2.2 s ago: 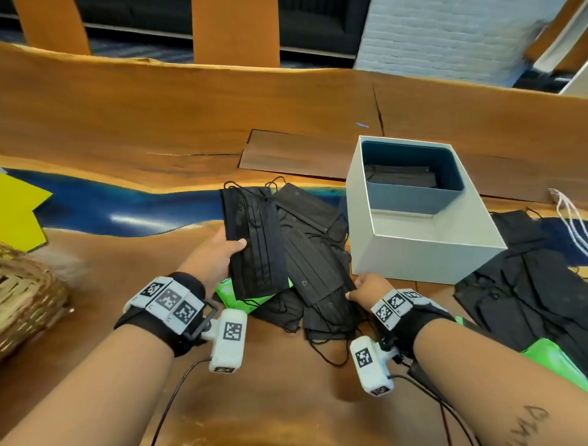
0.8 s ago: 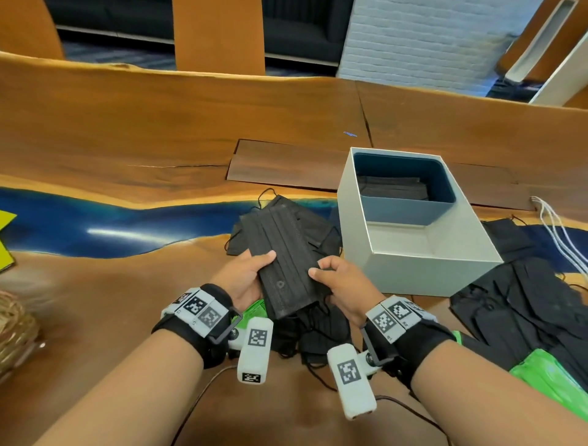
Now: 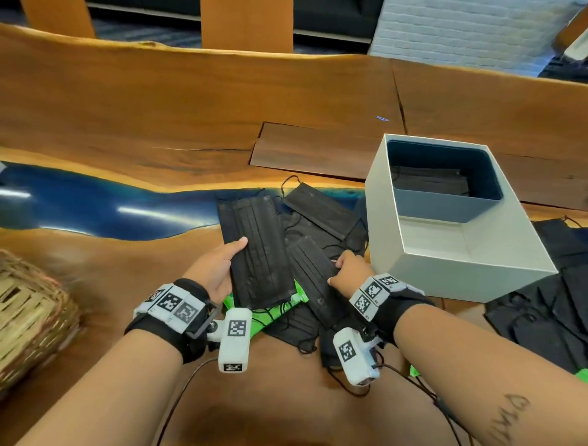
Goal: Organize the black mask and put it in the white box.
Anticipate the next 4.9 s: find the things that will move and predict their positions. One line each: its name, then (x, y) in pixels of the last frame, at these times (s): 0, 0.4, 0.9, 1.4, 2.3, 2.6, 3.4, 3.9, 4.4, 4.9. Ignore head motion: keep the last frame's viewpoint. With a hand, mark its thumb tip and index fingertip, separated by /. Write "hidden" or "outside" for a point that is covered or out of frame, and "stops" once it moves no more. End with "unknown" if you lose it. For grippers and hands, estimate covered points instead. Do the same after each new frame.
stack of black masks: (257, 250) (263, 257) (262, 260) (284, 262) (321, 261) (326, 269) (449, 236) (498, 171) (440, 171) (446, 168)
black mask: (317, 279) (321, 281) (329, 272) (308, 236) hidden hidden hidden hidden hidden hidden
left hand: (246, 238)/(262, 241) (253, 244)/(267, 247) (252, 245)/(266, 250) (268, 214)/(301, 229) (324, 280)/(326, 256) (323, 284)/(327, 275) (447, 216)/(460, 209) (413, 208)/(393, 185) (402, 208)/(397, 191) (400, 207)/(396, 192)
right hand: (330, 275)/(339, 264) (340, 277)/(345, 271) (341, 263)/(349, 262) (319, 238)/(326, 236) (341, 275)/(338, 259) (338, 285)/(334, 255) (517, 224)/(506, 226) (548, 193)/(547, 189) (488, 175)/(478, 170) (498, 168)/(484, 154)

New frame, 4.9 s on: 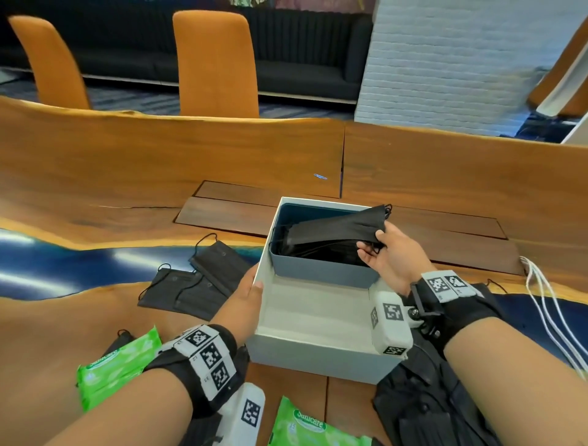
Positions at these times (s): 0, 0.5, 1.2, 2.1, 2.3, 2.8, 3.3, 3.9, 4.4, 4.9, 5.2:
stack of black masks: (335, 231) (319, 207) (321, 241) stops
black mask: (223, 267) (223, 267) (223, 267) (223, 267) (223, 267) (223, 267) (206, 259) (233, 273) (232, 284) (220, 276) (210, 282)
black mask: (182, 292) (182, 292) (182, 292) (182, 292) (182, 292) (182, 292) (183, 292) (195, 297) (185, 284) (182, 274) (150, 269)
left hand: (261, 274)/(268, 257) (259, 277)/(267, 257) (258, 276)/(265, 258) (259, 275)/(263, 256) (261, 272)/(268, 262) (117, 309)/(118, 314) (143, 295)/(148, 289) (167, 301)/(155, 298) (173, 282)/(174, 276) (172, 271)/(179, 265) (139, 263)/(157, 256)
right hand: (376, 233)/(369, 218) (359, 215)/(345, 201) (351, 234)/(361, 228) (329, 245)/(324, 239) (315, 222)/(309, 221) (220, 256)/(222, 260) (178, 270)/(201, 260) (218, 295)/(248, 275) (206, 304)/(229, 297) (184, 286)/(204, 280) (174, 286)/(181, 275)

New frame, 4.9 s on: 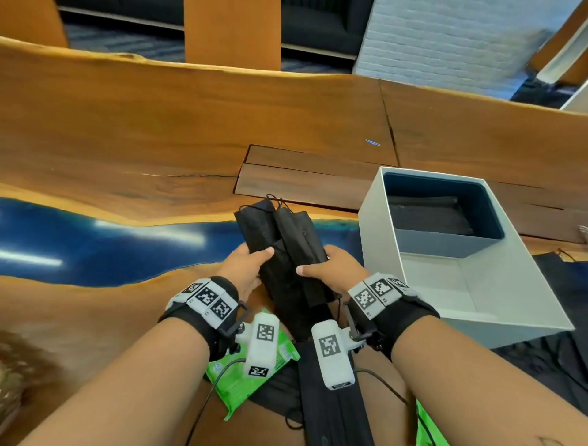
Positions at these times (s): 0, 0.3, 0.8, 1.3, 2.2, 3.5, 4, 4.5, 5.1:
black mask: (303, 253) (316, 263) (332, 338) (344, 343) (326, 343) (342, 341) (413, 315) (536, 239) (450, 193)
black mask: (271, 253) (262, 251) (290, 276) (280, 327) (308, 353) hidden hidden hidden hidden
left hand: (273, 251)/(274, 243) (269, 246)/(282, 237) (289, 286)/(302, 276) (266, 312)/(295, 311) (338, 364)/(328, 323) (340, 364)/(343, 336) (461, 313)/(457, 288) (429, 238)/(413, 241) (414, 251)/(393, 241)
right hand: (296, 268)/(307, 259) (317, 271)/(318, 258) (339, 342)/(333, 319) (358, 351)/(340, 340) (347, 353)/(336, 325) (356, 359)/(377, 336) (498, 300)/(484, 301) outside (505, 207)/(509, 208)

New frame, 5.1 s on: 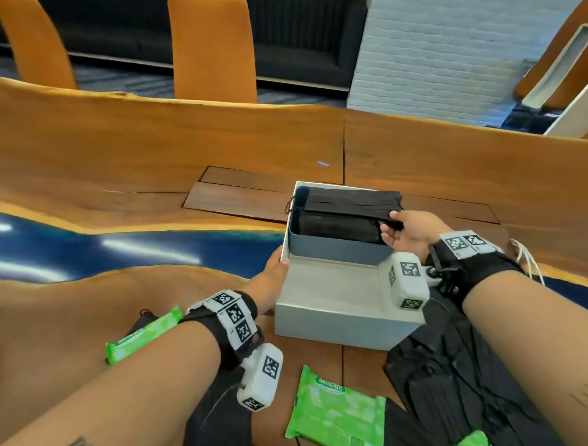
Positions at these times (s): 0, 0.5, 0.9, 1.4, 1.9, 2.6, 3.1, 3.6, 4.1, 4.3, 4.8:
black mask: (352, 204) (338, 218) (337, 222) stops
black mask: (221, 414) (221, 414) (221, 414) (221, 414) (221, 414) (221, 414) (217, 393) (232, 407) (236, 389) (238, 389) (248, 365)
black mask: (171, 378) (171, 378) (171, 378) (171, 378) (171, 378) (171, 378) (168, 373) (170, 400) (166, 414) (169, 409) (134, 400)
green wet wipe pack: (144, 336) (144, 336) (144, 336) (144, 336) (145, 347) (93, 411) stops
left hand: (297, 253)/(292, 245) (285, 252)/(288, 242) (286, 251)/(290, 240) (285, 251)/(286, 244) (187, 328)/(190, 334) (180, 375)/(176, 380) (185, 372)/(169, 395) (148, 403)/(129, 382) (154, 397)/(147, 402) (156, 399)/(146, 389) (131, 383)/(130, 381)
right hand: (393, 216)/(390, 216) (372, 220)/(366, 222) (368, 216)/(379, 206) (377, 214)/(372, 215) (329, 299)/(319, 299) (244, 380)/(256, 371) (230, 387)/(244, 380) (248, 391)/(252, 392) (257, 385)/(261, 377) (260, 387)/(263, 380) (249, 356)/(243, 356)

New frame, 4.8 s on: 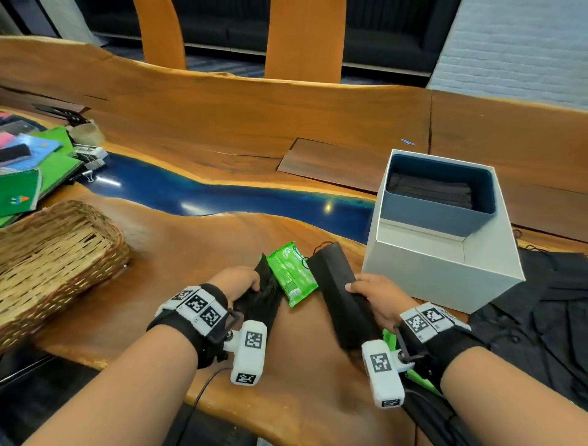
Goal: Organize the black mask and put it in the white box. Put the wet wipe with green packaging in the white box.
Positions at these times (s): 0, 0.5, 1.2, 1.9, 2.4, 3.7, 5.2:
black mask: (342, 294) (364, 243) (340, 263) (347, 282) (347, 271) (457, 192) (440, 190)
black mask: (261, 296) (275, 233) (305, 258) hidden hidden hidden hidden
left hand: (255, 287)/(255, 284) (264, 244)/(285, 232) (323, 245)/(333, 232) (330, 281)/(335, 265) (334, 273)/(334, 271) (407, 177)/(415, 171) (465, 171)/(464, 180)
right hand: (344, 287)/(338, 287) (385, 235)/(367, 229) (358, 257)/(338, 252) (361, 283)/(355, 264) (362, 289)/(355, 277) (507, 208)/(497, 204) (568, 200)/(559, 198)

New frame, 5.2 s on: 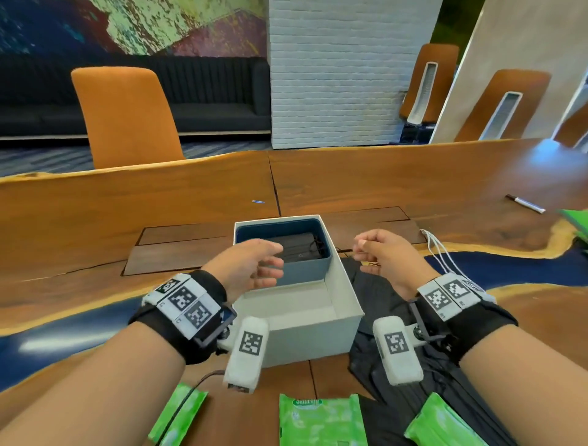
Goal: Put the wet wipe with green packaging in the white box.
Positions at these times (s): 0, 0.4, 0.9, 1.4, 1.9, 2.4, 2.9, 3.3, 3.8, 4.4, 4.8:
green wet wipe pack: (322, 421) (322, 421) (334, 423) (329, 416) (238, 416) (219, 442) (187, 444) (187, 444) (187, 444) hidden hidden
green wet wipe pack: (443, 424) (443, 424) outside (449, 444) (321, 419) (263, 420) (314, 426) stops
black mask: hidden (394, 443) (394, 443) (394, 443) (394, 443) (394, 443) (394, 443) (390, 442) (411, 420) (411, 376) (370, 372)
black mask: hidden outside outside outside outside outside outside outside outside (358, 396) (340, 394)
left hand: (280, 246)/(285, 251) (340, 379)/(337, 385) outside/(366, 406) outside/(352, 400) outside/(255, 383) outside/(225, 403) outside outside (338, 424)/(342, 402) (344, 346)/(357, 327) (334, 322)/(341, 297)
right hand: (360, 242)/(354, 243) (419, 351)/(416, 352) outside/(447, 401) outside/(449, 401) (321, 437)/(312, 365) (272, 426)/(270, 366) (395, 418)/(394, 401) outside/(399, 407) (413, 415)/(424, 405) (428, 382)/(398, 364) (378, 365)/(358, 352)

